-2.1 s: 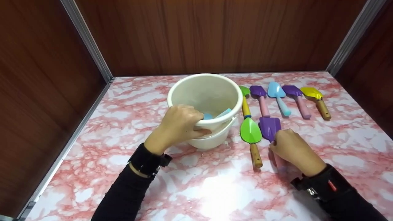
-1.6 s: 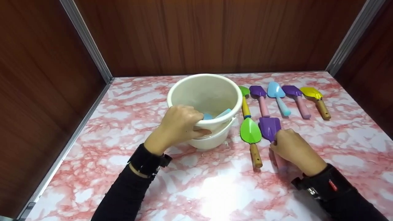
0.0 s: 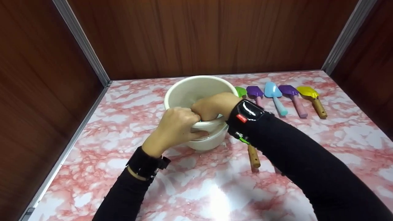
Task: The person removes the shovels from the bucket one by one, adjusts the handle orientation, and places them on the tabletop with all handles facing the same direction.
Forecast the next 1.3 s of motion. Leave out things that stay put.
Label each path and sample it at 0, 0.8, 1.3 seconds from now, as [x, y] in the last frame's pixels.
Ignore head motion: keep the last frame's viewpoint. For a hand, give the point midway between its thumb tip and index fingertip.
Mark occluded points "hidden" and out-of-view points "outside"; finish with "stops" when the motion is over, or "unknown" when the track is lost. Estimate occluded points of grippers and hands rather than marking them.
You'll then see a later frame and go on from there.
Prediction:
light blue shovel: hidden [202, 105] [206, 117]

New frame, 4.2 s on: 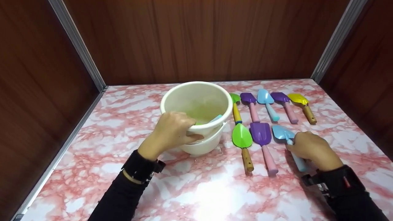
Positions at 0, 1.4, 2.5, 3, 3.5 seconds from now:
right hand: [295, 148] [292, 144] [291, 145] [292, 132] [250, 101]

